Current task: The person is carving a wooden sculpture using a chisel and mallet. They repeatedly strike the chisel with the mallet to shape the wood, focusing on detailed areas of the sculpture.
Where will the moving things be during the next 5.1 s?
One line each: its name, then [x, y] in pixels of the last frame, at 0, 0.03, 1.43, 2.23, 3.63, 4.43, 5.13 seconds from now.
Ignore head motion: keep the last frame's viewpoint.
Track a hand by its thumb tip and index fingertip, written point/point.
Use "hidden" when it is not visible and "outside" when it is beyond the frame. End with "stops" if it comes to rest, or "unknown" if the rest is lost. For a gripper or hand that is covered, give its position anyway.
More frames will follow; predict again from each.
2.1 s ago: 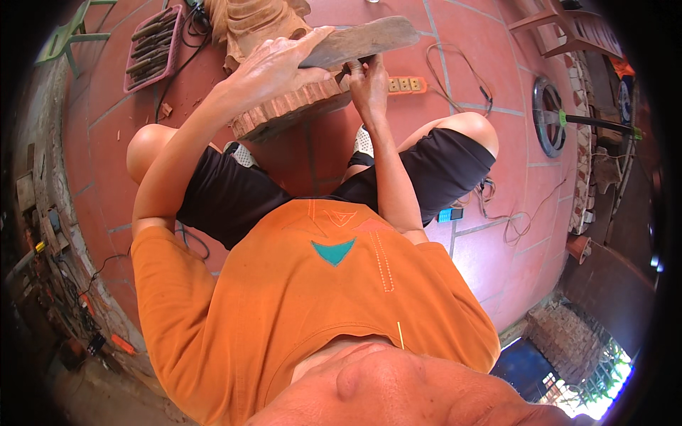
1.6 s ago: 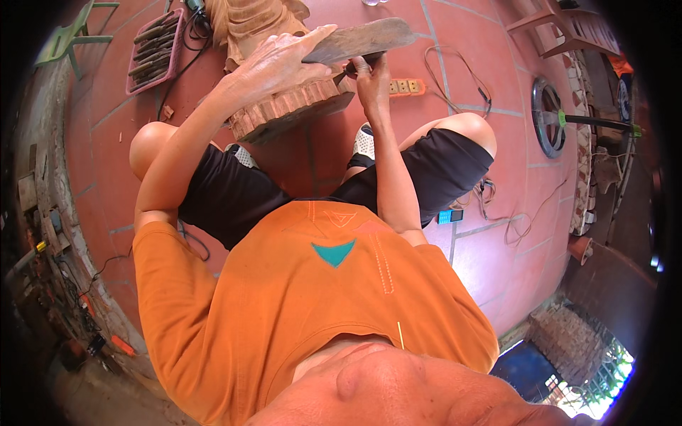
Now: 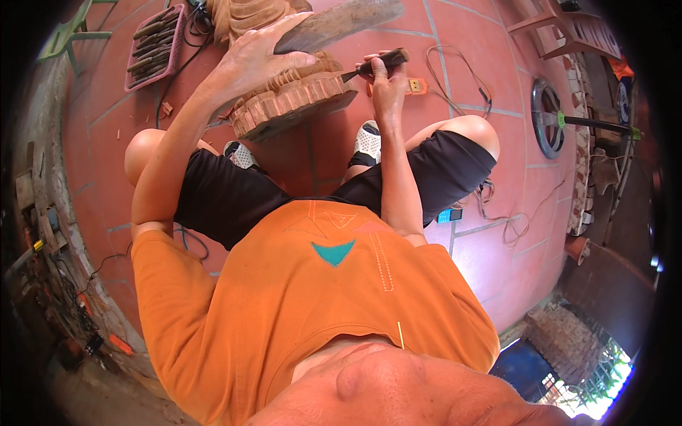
long flat wooden mallet: [310, 33] [311, 33] [323, 32] [338, 56] [326, 37] [343, 60] [327, 40]
dark-handled chisel: [375, 65] [373, 65] [368, 67] [365, 70] [374, 65] [367, 76] [378, 72]
left hand: [309, 60]/[309, 12] [309, 60]/[309, 12] [324, 62]/[325, 9] [328, 80]/[342, 31] [322, 60]/[328, 13] [335, 85]/[353, 33] [322, 63]/[332, 15]
right hand: [372, 58]/[377, 54] [370, 58]/[375, 54] [360, 66]/[367, 55] [361, 63]/[366, 55] [372, 59]/[372, 57] [362, 69]/[372, 64] [381, 66]/[381, 63]

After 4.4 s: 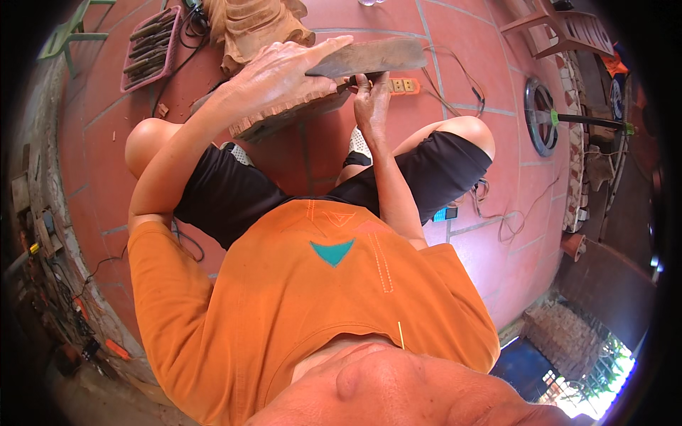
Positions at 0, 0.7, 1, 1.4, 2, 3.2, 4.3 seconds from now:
long flat wooden mallet: [339, 62] [323, 42] [327, 45] [332, 45] [339, 50] [334, 42] [307, 30]
dark-handled chisel: [361, 79] [372, 75] [369, 70] [362, 69] [358, 71] [355, 65] [360, 66]
left hand: [330, 87]/[349, 35] [318, 64]/[328, 17] [324, 69]/[331, 19] [334, 69]/[344, 13] [332, 72]/[343, 25] [329, 64]/[339, 16] [304, 54]/[306, 7]
right hand: [357, 72]/[366, 67] [376, 69]/[376, 66] [368, 66]/[372, 60] [355, 65]/[362, 64] [358, 63]/[362, 62] [348, 62]/[357, 61] [354, 64]/[361, 60]

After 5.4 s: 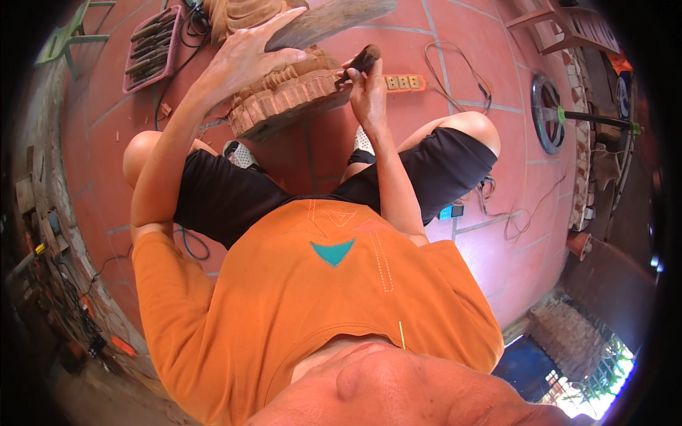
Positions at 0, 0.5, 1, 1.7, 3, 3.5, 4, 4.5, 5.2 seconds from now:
long flat wooden mallet: [300, 30] [289, 36] [289, 40] [275, 97] [252, 111] [250, 97] [273, 103] [281, 103] [278, 76]
dark-handled chisel: [358, 66] [362, 67] [320, 71] [319, 77] [284, 84] [290, 79] hidden hidden [357, 55]
left hand: [300, 56]/[302, 8] [291, 63]/[290, 14] [295, 58]/[292, 12] [290, 132]/[261, 85] [271, 134]/[258, 121] [272, 124]/[258, 110] [285, 127]/[273, 110] [295, 128]/[284, 107] [293, 103]/[282, 83]
right hand: [351, 67]/[359, 64] [354, 70]/[359, 58] [326, 80]/[332, 63] [319, 88]/[323, 67] [289, 96]/[291, 74] [289, 89]/[295, 67] [296, 83]/[298, 63] [299, 80]/[302, 64] [353, 49]/[356, 46]

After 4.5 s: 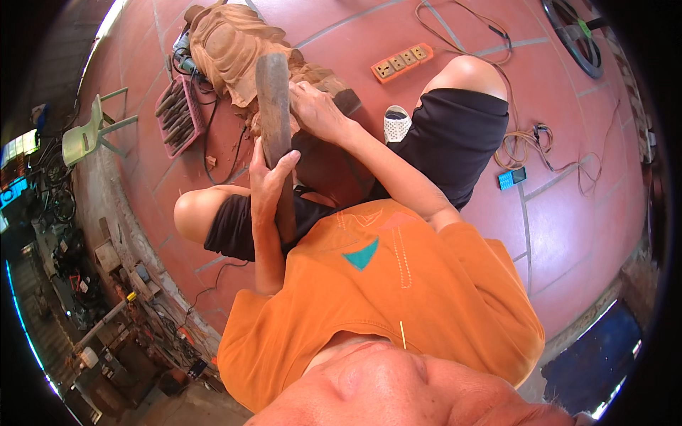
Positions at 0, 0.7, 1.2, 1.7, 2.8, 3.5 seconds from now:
long flat wooden mallet: [276, 134] [253, 118] [250, 82] [287, 69] [284, 68] [299, 65]
dark-handled chisel: hidden [333, 57] [336, 59] [331, 61] [348, 63] [341, 66]
left hand: [296, 152]/[283, 136] [274, 136]/[262, 121] [272, 99]/[256, 72] [294, 97]/[273, 58] [296, 93]/[277, 59] [310, 89]/[287, 48]
right hand: [290, 106]/[283, 92] [325, 55]/[328, 49] [327, 54]/[329, 47] [318, 65]/[327, 54] [341, 59]/[342, 52] [327, 65]/[340, 58]

